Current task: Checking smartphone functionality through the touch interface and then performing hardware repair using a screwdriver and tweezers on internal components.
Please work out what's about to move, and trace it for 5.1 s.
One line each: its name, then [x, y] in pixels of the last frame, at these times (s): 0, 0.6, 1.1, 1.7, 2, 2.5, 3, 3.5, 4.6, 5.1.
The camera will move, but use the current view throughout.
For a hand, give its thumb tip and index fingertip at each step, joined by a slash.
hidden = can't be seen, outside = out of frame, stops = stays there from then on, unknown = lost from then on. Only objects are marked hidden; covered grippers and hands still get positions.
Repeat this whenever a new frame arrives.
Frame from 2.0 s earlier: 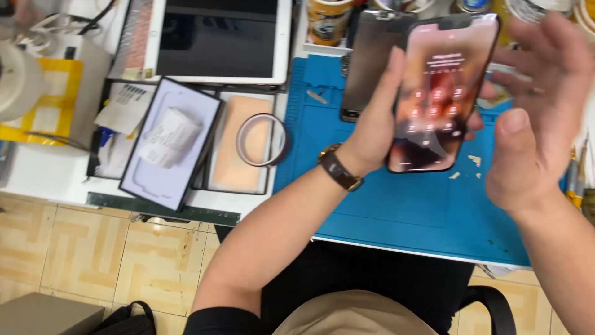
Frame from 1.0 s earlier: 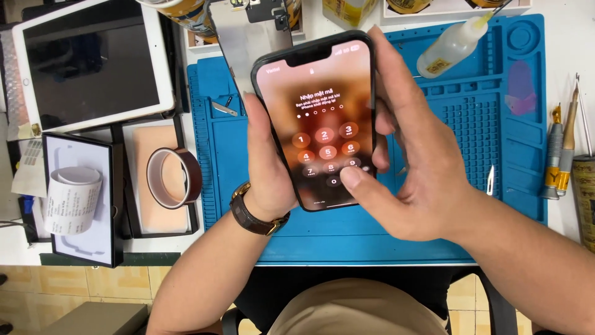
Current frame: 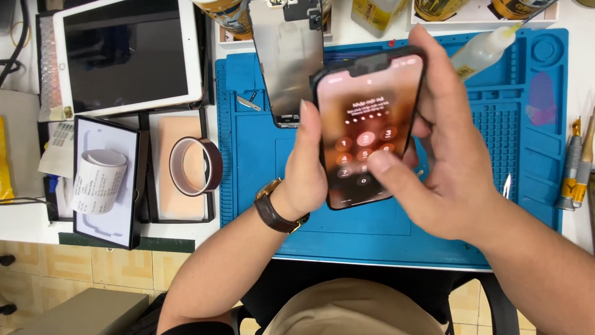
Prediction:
black smartphone: [367, 128] [357, 129] [337, 119] [353, 128] [358, 128] [349, 121] [334, 110] [304, 97] [298, 102] [322, 102]
left hand: [304, 104]/[371, 89] [293, 109]/[401, 94] [273, 81]/[380, 90] [291, 85]/[391, 120] [297, 87]/[391, 113] [291, 77]/[380, 103] [271, 70]/[380, 77] [241, 57]/[344, 79] [239, 61]/[327, 62] [258, 75]/[315, 48]
right hand: [379, 150]/[421, 42] [394, 155]/[418, 55] [358, 199]/[389, 69] [373, 168]/[427, 55] [377, 163]/[441, 53] [366, 172]/[415, 58] [377, 158]/[428, 48] [331, 242]/[318, 194] [326, 231]/[314, 178] [331, 258]/[313, 196]

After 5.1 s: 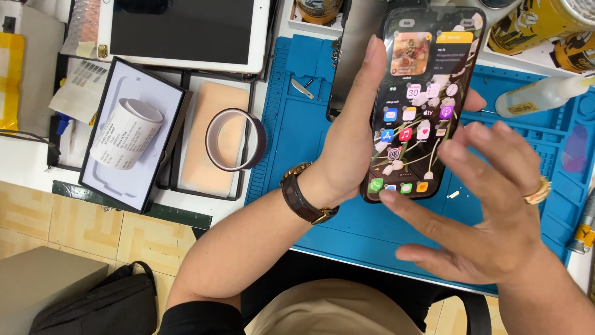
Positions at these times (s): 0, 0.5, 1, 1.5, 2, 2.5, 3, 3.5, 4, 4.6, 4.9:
black smartphone: [419, 106] [439, 128] [462, 152] [460, 150] [448, 145] [424, 113] [400, 88] [416, 103] [462, 150] [467, 152] [459, 143]
left hand: [376, 64]/[417, 51] [404, 128]/[401, 76] [449, 114]/[491, 112] [445, 106]/[486, 114] [424, 95]/[464, 107] [372, 53]/[477, 76] [330, 28]/[467, 59] [357, 41]/[481, 82] [437, 105]/[497, 115] [442, 114]/[487, 114] [421, 100]/[492, 119]
right hand: [402, 261]/[387, 197] [423, 235]/[417, 145] [453, 203]/[484, 102] [465, 209]/[484, 106] [481, 191]/[521, 85] [462, 208]/[467, 127] [435, 259]/[430, 194] [386, 279]/[375, 202] [437, 237]/[451, 133] [476, 220]/[509, 108] [491, 198]/[531, 102]

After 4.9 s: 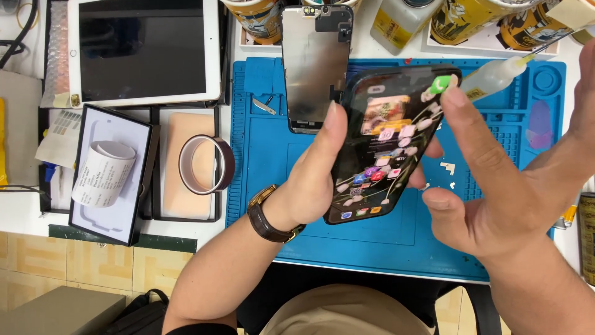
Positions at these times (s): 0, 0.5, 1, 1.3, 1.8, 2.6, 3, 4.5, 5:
black smartphone: [389, 144] [320, 108] [350, 117] [394, 149] [344, 113] [361, 123] [361, 124] [400, 125] [413, 137]
left hand: [336, 112]/[423, 116] [241, 72]/[371, 69] [288, 76]/[362, 59] [351, 111]/[409, 109] [276, 74]/[390, 88] [302, 86]/[359, 66] [304, 79]/[374, 66] [332, 111]/[400, 120] [349, 127]/[427, 134]
right hand: [433, 192]/[456, 94] [377, 253]/[374, 187] [331, 259]/[324, 189] [383, 207]/[407, 101] [343, 279]/[327, 209] [341, 254]/[343, 182] [328, 228]/[337, 174] [430, 205]/[458, 94] [420, 197]/[489, 84]

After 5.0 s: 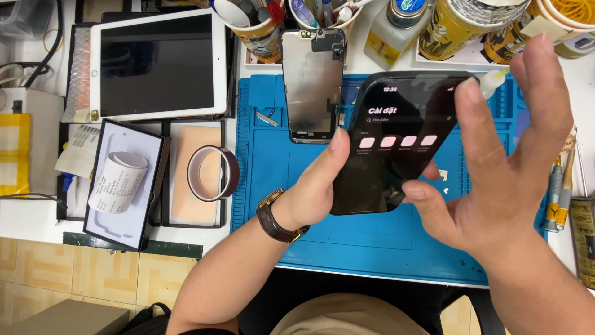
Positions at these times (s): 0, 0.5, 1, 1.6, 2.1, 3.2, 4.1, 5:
black smartphone: [399, 141] [392, 136] [392, 136] [413, 152] [415, 149] [392, 142] [389, 136] [392, 140]
left hand: [341, 133]/[413, 140] [334, 126]/[426, 154] [333, 124]/[399, 123] [384, 156]/[435, 154] [378, 153]/[429, 153] [342, 120]/[416, 128] [331, 130]/[416, 141] [339, 128]/[405, 124]
right hand: [406, 195]/[459, 93] [441, 166]/[507, 66] [399, 175]/[446, 87] [506, 115]/[430, 131] [458, 136]/[418, 112] [418, 167]/[452, 66] [407, 183]/[455, 86] [406, 162]/[455, 78]

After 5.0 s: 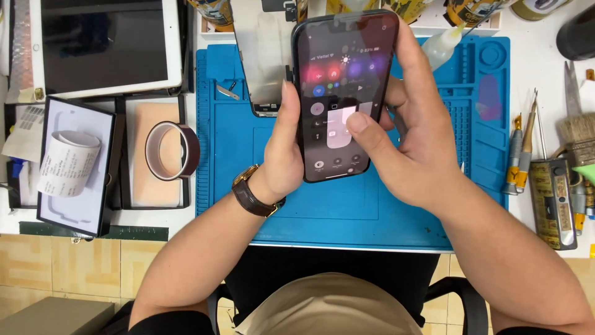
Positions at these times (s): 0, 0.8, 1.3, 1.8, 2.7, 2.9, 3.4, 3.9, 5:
black smartphone: [342, 97] [327, 90] [326, 90] [325, 90] [321, 89] [322, 88] [328, 90] [330, 92] [333, 93]
left hand: [287, 86]/[358, 83] [272, 81]/[360, 89] [272, 85]/[340, 69] [271, 78]/[345, 66] [267, 76]/[346, 68] [267, 77]/[347, 69] [269, 83]/[340, 64] [269, 90]/[341, 69] [270, 94]/[345, 71]
right hand: [354, 117]/[399, 24] [329, 143]/[386, 28] [360, 125]/[385, 25] [340, 132]/[383, 25] [330, 154]/[374, 34] [331, 142]/[372, 30] [364, 128]/[384, 30] [362, 143]/[386, 26] [361, 140]/[387, 29]

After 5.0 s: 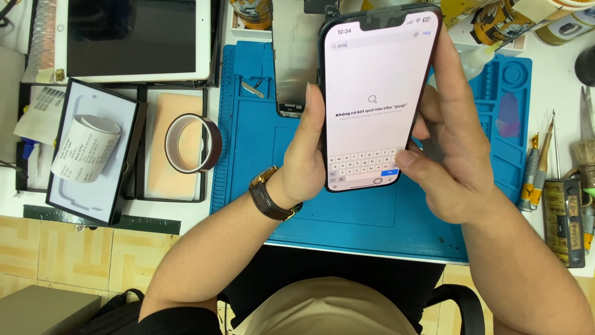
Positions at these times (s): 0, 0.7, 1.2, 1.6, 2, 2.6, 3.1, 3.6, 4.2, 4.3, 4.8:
black smartphone: [376, 99] [380, 99] [386, 104] [385, 127] [389, 137] [431, 146] [409, 130] [408, 138] [404, 139] [401, 140] [406, 136]
left hand: [312, 94]/[384, 78] [315, 98]/[385, 78] [320, 108]/[394, 95] [320, 140]/[389, 125] [321, 158]/[383, 152] [317, 141]/[408, 103] [315, 143]/[410, 106] [321, 150]/[403, 103] stops
right hand: [401, 146]/[439, 41] [386, 148]/[445, 45] [380, 154]/[449, 49] [371, 172]/[441, 65] [361, 193]/[452, 85] [370, 209]/[421, 178] [356, 198]/[476, 104] [353, 212]/[478, 122] [356, 212]/[475, 123] [355, 213]/[477, 126] [349, 209]/[478, 118]

